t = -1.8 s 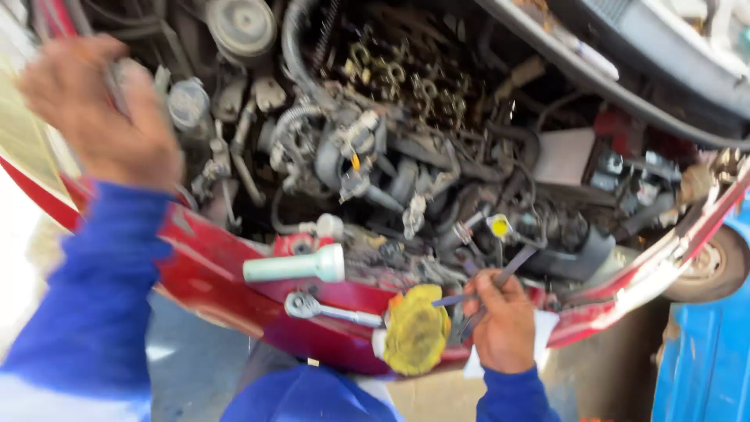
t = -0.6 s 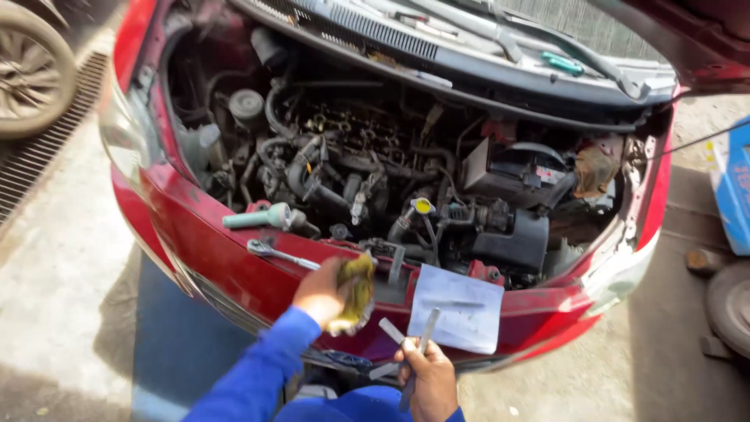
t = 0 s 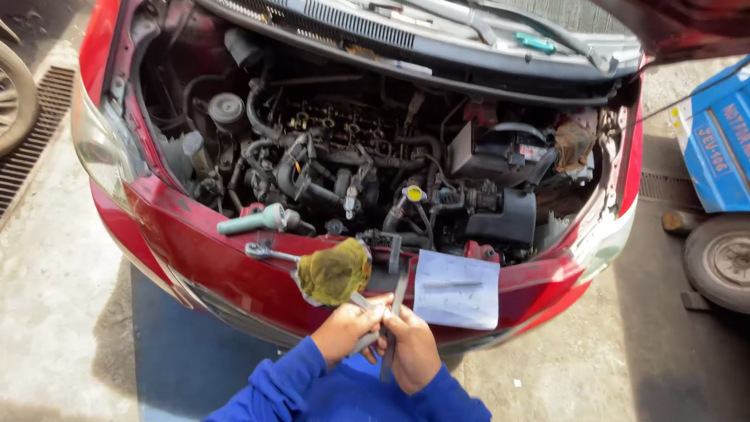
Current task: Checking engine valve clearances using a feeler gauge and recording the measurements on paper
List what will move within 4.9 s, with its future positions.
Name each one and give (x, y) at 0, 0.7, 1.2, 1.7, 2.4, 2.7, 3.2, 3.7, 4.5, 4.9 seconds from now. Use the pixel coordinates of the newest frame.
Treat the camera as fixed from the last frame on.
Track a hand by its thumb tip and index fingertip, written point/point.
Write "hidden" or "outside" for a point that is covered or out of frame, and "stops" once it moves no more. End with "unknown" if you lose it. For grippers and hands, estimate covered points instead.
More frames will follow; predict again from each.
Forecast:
metal feeler gauge: (388, 322) (429, 332) (358, 398) (326, 384) (278, 358) (282, 365) (280, 366) (280, 367) (286, 363) (323, 344)
silver pen: (452, 285) (452, 285) (444, 282) (512, 285) (461, 278) (457, 280) (457, 279) (459, 280) (470, 269) (468, 277)
left hand: (386, 310)/(399, 299) (425, 319)/(437, 324) (344, 397)/(352, 385) (307, 379)/(321, 369) (262, 348)/(277, 347) (264, 355)/(280, 352) (264, 357)/(279, 354) (263, 357)/(278, 354) (270, 354)/(286, 350) (315, 338)/(324, 332)
right hand: (382, 311)/(380, 321) (447, 340)/(445, 327) (466, 278)/(460, 278) (487, 286)/(491, 283) (437, 271)/(437, 270) (434, 272)/(433, 271) (434, 272)/(434, 270) (436, 272)/(436, 270) (445, 265)/(446, 266) (473, 291)/(476, 280)

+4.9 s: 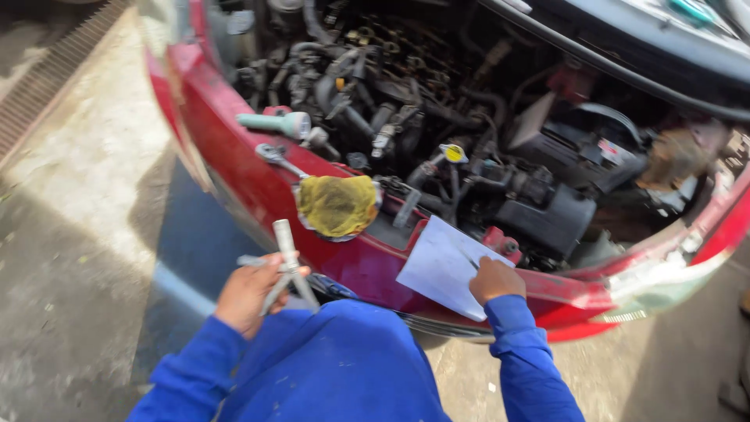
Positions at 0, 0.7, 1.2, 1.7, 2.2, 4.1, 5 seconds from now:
metal feeler gauge: (289, 267) (340, 291) (363, 259) (320, 189) (295, 163) (367, 38) (379, 18)
silver pen: (476, 265) (458, 260) (464, 267) (464, 267) (464, 267) hidden hidden
left hand: (283, 257)/(297, 256) (328, 274)/(340, 277) (360, 228)/(361, 247) (301, 175)/(311, 184) (267, 155)/(265, 154) (215, 1)/outside outside
right hand: (475, 281)/(484, 271) (474, 280)/(484, 262) (362, 259)/(356, 244) (310, 178)/(317, 178) (298, 163)/(300, 161) (363, 40)/(365, 32) (378, 27)/(374, 21)

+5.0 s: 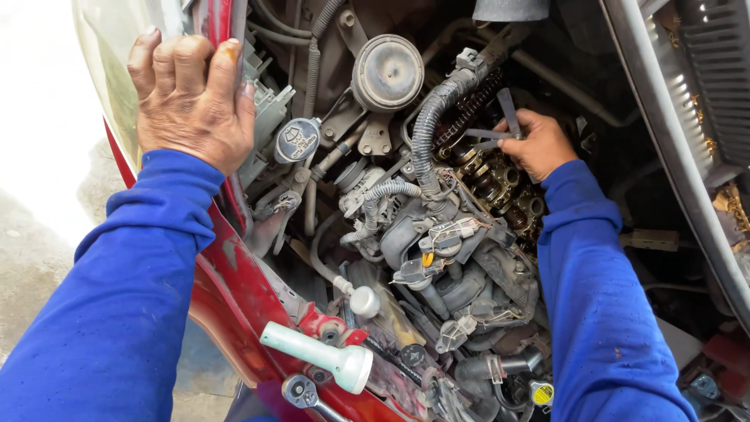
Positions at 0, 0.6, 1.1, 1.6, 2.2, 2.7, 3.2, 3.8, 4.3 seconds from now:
metal feeler gauge: (509, 131) (511, 132) (499, 130) (489, 123) (488, 122) (505, 120) (495, 120) (571, 248) outside
left hand: (246, 87)/(233, 42) (245, 87)/(233, 41) (246, 87)/(234, 42) (247, 87)/(234, 42) (246, 86)/(232, 42) (246, 88)/(233, 43) (246, 85)/(233, 42) (251, 94)/(233, 42) outside
right hand: (500, 143)/(498, 131) (500, 136)/(504, 136) (492, 143)/(498, 144) (485, 140)/(480, 132) (487, 138)/(487, 131) (496, 137)/(500, 125) (486, 141)/(487, 132) (562, 236)/(579, 237) outside

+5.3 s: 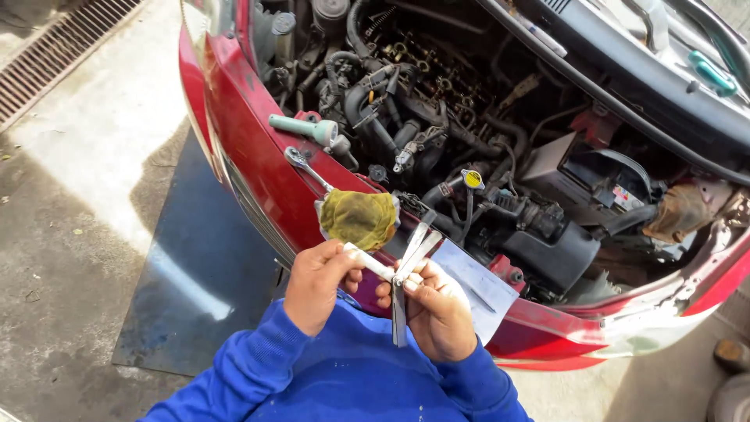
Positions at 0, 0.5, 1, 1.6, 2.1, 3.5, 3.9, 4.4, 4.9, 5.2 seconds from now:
metal feeler gauge: (398, 279) (389, 279) (381, 293) (381, 300) (377, 313) (347, 305) (346, 304) (344, 301) (338, 305) (335, 307)
left hand: (353, 258)/(360, 273) (374, 314)/(377, 332) (358, 322)/(374, 335) (368, 327)/(352, 344) (354, 328)/(337, 348) (313, 327)/(308, 280) (308, 326)/(298, 266) (308, 307)/(305, 327) (299, 305)/(305, 318) (296, 308)/(299, 323)
right hand: (405, 283)/(402, 275) (398, 280)/(399, 275) (380, 319)/(384, 282) (375, 320)/(392, 294) (387, 315)/(385, 313) (353, 298)/(342, 299) (354, 291)/(343, 296) (353, 290)/(340, 286) (342, 298)/(334, 303) (339, 299)/(328, 304)

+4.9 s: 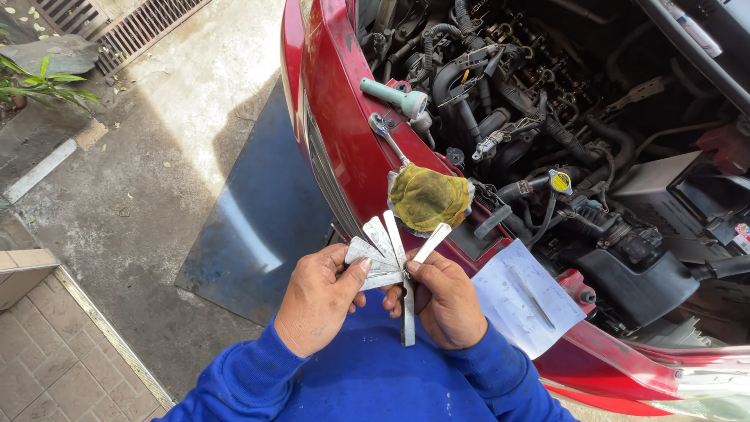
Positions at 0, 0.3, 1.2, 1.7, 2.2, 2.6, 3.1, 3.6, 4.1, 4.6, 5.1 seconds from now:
metal feeler gauge: (402, 272) (399, 274) (398, 269) (395, 272) (399, 271) (396, 273) (399, 263) (395, 278) (395, 265) (398, 264) (394, 254)
left hand: (366, 262)/(368, 276) (362, 265)/(361, 279) (360, 274)/(373, 279) (362, 266)/(369, 276) (368, 273)/(362, 296) (365, 266)/(360, 285) (368, 269)/(355, 278) (375, 295)/(350, 286) (371, 283)/(354, 272) (356, 247)/(344, 255) (358, 215)/(349, 242)
right hand: (408, 266)/(397, 269) (403, 266)/(391, 269) (394, 273)/(401, 262) (392, 273)/(387, 269) (395, 272)/(392, 260) (392, 274)/(386, 265) (393, 257)/(392, 251) (389, 274)/(388, 278) (394, 253)/(389, 257) (396, 245)/(393, 253) (389, 241)/(389, 238)

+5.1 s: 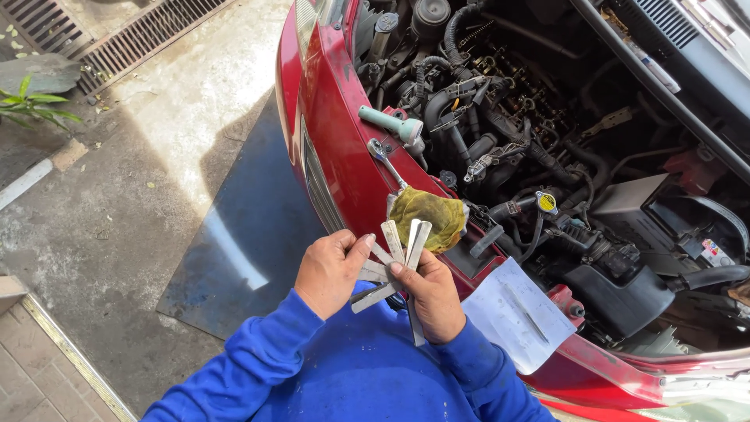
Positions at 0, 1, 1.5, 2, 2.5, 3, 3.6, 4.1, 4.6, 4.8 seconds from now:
metal feeler gauge: (401, 274) (409, 167) (453, 65) (520, 46) (501, 45) (487, 51) (505, 43) (503, 45) (491, 53) (488, 53)
left hand: (366, 238)/(357, 263) (392, 143)/(388, 152) (420, 50)/(414, 58) unknown
right hand: (395, 261)/(395, 259) (414, 158)/(415, 159) (439, 76)/(441, 75) (513, 52)/(512, 51) (497, 58)/(494, 58) (487, 62)/(487, 64) (499, 56)/(496, 57) (499, 59)/(497, 59) (488, 64)/(487, 66) (487, 64)/(486, 65)

